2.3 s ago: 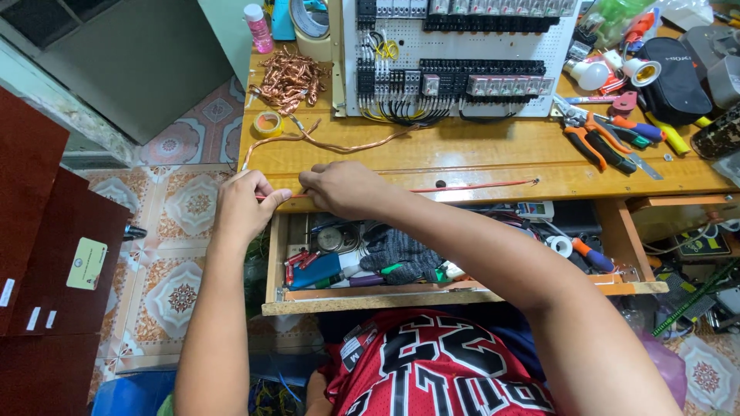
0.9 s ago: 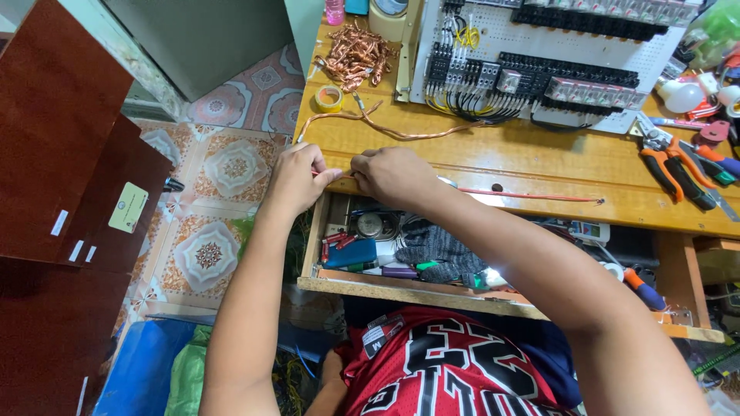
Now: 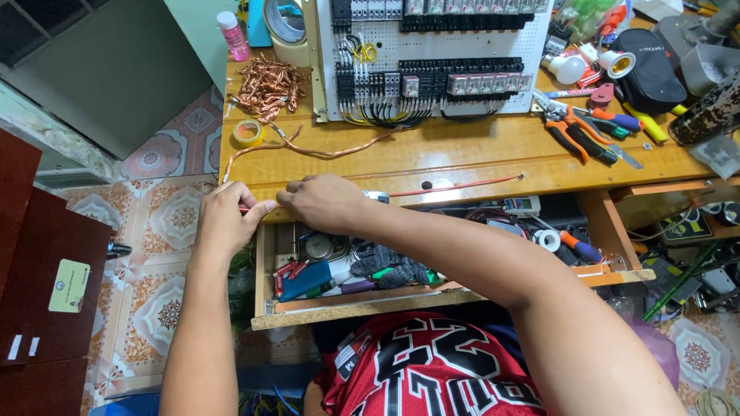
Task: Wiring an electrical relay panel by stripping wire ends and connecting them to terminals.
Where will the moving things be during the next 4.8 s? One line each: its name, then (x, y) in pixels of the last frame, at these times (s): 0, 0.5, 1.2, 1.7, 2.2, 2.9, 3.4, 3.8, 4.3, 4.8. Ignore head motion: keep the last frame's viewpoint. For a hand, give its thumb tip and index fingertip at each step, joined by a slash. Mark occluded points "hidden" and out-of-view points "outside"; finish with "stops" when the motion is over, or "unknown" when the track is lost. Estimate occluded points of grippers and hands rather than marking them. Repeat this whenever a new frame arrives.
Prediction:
thin red insulated wire: (280, 206) (281, 205) (283, 205) (290, 204) (290, 200) (288, 202) (289, 198) (290, 200) stops
silver utility knife with black end: (376, 196) (379, 195) (385, 193) (387, 194) (386, 190) (385, 185) (380, 176) (386, 178) (391, 182) (396, 182)
left hand: (272, 204)/(253, 207) (271, 203)/(252, 207) (271, 204)/(255, 205) (284, 205)/(274, 203) stops
right hand: (296, 205)/(295, 206) (299, 207)/(297, 205) (304, 205)/(302, 202) (304, 206)/(304, 202) (305, 204)/(307, 201) (300, 205)/(303, 196) (301, 200)/(301, 198) (307, 196)/(300, 196) (310, 198)/(307, 195) (313, 198)/(312, 193)

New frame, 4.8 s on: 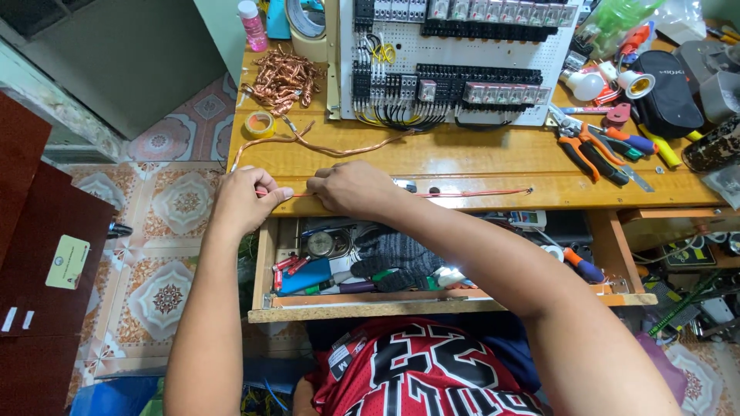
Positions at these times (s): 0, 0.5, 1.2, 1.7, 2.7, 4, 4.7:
left hand: (288, 195)/(276, 195) (300, 194)/(285, 194) (302, 186)/(283, 195) (287, 185)/(280, 176) (305, 199)/(304, 191) (300, 186)/(297, 190) (302, 187)/(299, 190)

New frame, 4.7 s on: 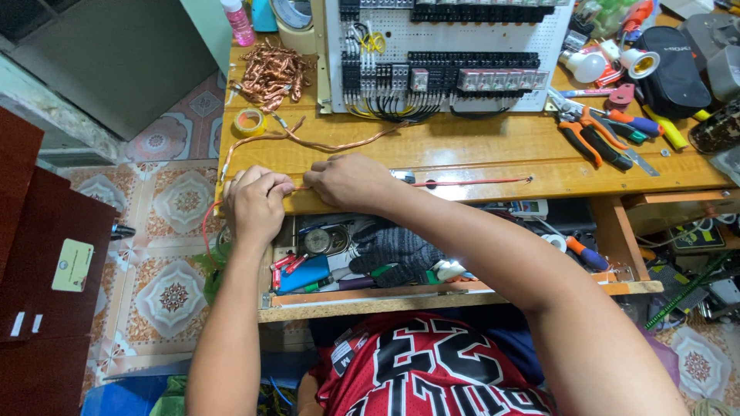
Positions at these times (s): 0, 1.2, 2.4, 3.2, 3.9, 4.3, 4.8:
left hand: (292, 184)/(290, 187) (286, 190)/(287, 190) (265, 194)/(284, 205) (268, 196)/(288, 204) (269, 191)/(287, 201) stops

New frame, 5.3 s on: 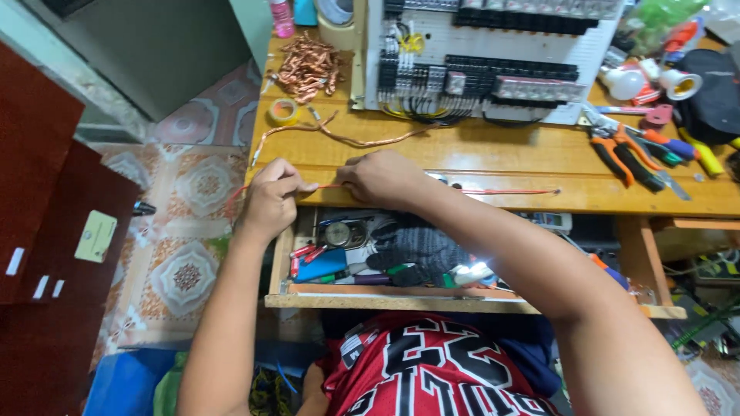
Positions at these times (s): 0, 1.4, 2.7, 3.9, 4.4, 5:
thin red insulated wire: (331, 186) (343, 184) (342, 184) (344, 184) (346, 186) (351, 186)
silver utility knife with black end: (438, 179) (443, 190) hidden (442, 188) (447, 190) (457, 191)
left hand: (298, 180)/(314, 191) (337, 181)/(313, 183) stops
right hand: (349, 185)/(348, 181) (361, 185)/(358, 187) (353, 187)/(359, 183) (361, 184)/(361, 187) (366, 186)/(363, 188) (376, 186)/(371, 188)

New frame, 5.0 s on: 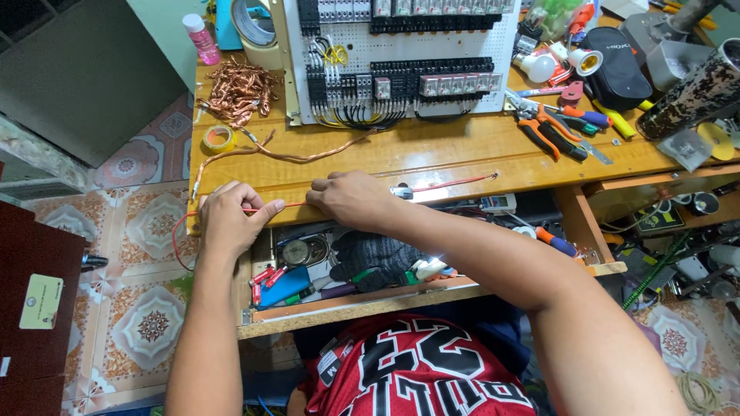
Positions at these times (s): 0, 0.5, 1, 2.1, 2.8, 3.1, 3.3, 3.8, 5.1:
left hand: (283, 205)/(259, 208) (284, 204)/(259, 210) (281, 204)/(258, 208) (294, 197)/(273, 203) stops
right hand: (322, 201)/(318, 203) (331, 201)/(327, 201) (331, 200)/(334, 201) (322, 203)/(326, 198) (325, 200)/(328, 199) (326, 201)/(328, 200) (327, 202)/(330, 199) (325, 208)/(324, 202) (323, 205)/(322, 205)

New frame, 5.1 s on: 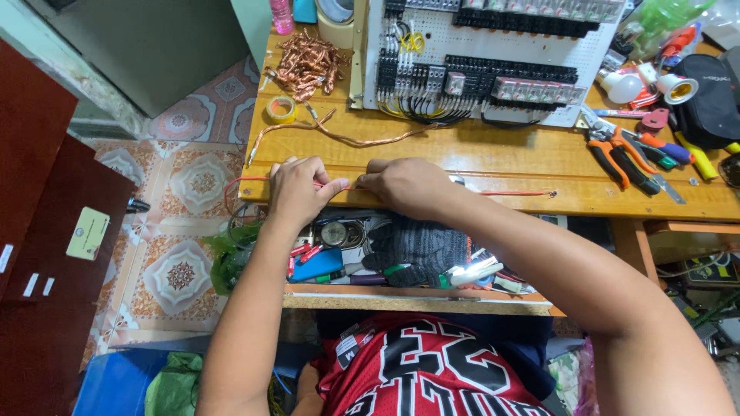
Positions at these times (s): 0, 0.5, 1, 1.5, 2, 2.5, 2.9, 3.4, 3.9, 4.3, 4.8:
thin red insulated wire: (353, 186) (355, 188) (358, 189) (363, 190) (360, 190) (367, 189) (365, 189) (364, 189) (366, 190) stops
silver utility knife with black end: (457, 181) (461, 185) (464, 190) (473, 190) (472, 194) (472, 191) (467, 191) (463, 192) (468, 193) (478, 193) (478, 197)
left hand: (343, 182)/(323, 184) (346, 182)/(323, 184) (345, 184)/(322, 183) (345, 184)/(322, 185) (348, 183)/(326, 184) (356, 187)/(337, 184) (356, 187)/(337, 185) (355, 186)/(337, 185) (356, 186)/(337, 185) (355, 187)/(336, 185) (360, 186)/(343, 183)
right hand: (373, 192)/(371, 192) (388, 190)/(377, 194) (387, 194)/(375, 194) (396, 193)/(384, 193) (394, 196)/(382, 195) (393, 194)/(383, 190) (386, 196)/(381, 195) (388, 195)/(380, 196) (394, 195)/(380, 191) (404, 197)/(388, 192) (405, 199)/(388, 192)

